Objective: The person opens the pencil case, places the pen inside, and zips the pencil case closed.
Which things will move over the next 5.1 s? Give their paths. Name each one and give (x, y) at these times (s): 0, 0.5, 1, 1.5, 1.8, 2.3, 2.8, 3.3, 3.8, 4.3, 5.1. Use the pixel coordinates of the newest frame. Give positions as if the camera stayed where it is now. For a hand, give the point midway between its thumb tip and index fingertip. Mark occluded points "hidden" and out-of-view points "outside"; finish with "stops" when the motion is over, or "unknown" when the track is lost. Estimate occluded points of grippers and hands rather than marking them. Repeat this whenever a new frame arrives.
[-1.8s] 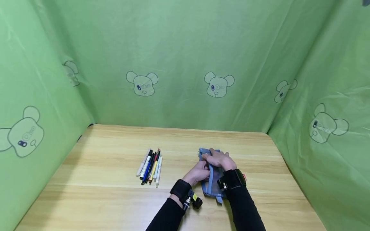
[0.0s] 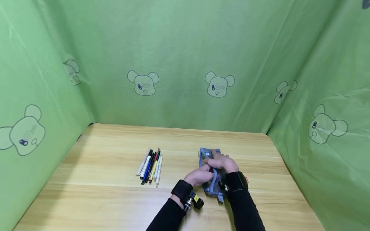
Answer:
left hand: (222, 173) (219, 177) (219, 176) (218, 171) (211, 171) (203, 163) (195, 161) (183, 160) (172, 160) (166, 160) (163, 160)

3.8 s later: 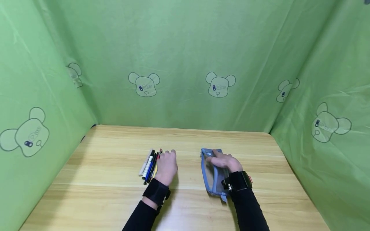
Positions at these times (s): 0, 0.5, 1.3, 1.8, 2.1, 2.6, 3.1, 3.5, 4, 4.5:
left hand: (174, 160) (167, 160) (165, 160) (165, 160) (165, 162) (165, 161) (166, 162) (168, 164) stops

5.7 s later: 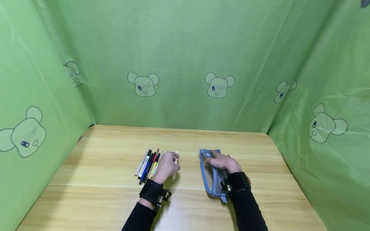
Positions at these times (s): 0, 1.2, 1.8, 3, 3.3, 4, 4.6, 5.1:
white pen: (175, 166) (188, 168) (193, 169) (202, 170) (205, 172) (209, 173) (211, 175) hidden
left hand: (180, 163) (191, 164) (196, 165) (205, 169) (207, 171) (210, 172) (213, 173) (214, 170)

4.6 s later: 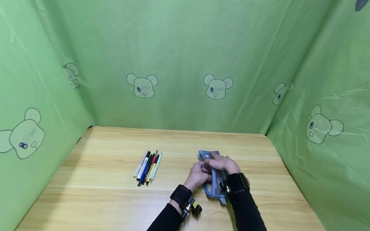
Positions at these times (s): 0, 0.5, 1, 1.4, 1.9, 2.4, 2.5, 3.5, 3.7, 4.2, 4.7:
left hand: (212, 174) (212, 171) (215, 172) (220, 170) (219, 170) (216, 171) (216, 172) (205, 168) (201, 163) (187, 159) (175, 157)

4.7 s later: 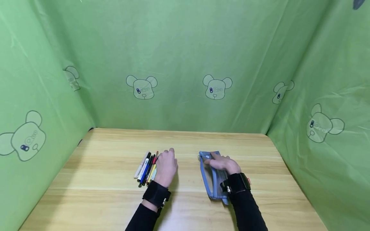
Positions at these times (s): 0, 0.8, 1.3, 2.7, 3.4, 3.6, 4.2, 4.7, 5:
mint green pen: (156, 171) hidden hidden hidden hidden hidden (173, 166) (188, 169) (194, 170)
left hand: (176, 158) (161, 158) (160, 160) (161, 161) (163, 164) (163, 165) (175, 165) (190, 165) (196, 166)

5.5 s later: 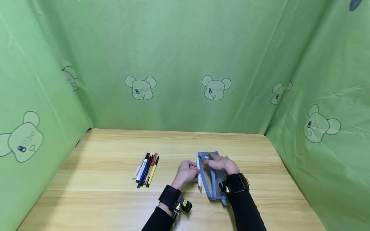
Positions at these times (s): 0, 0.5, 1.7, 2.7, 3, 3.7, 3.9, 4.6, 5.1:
left hand: (200, 169) (204, 169) (212, 171) (215, 172) (215, 171) (217, 172) (217, 172) (215, 174) (209, 174)

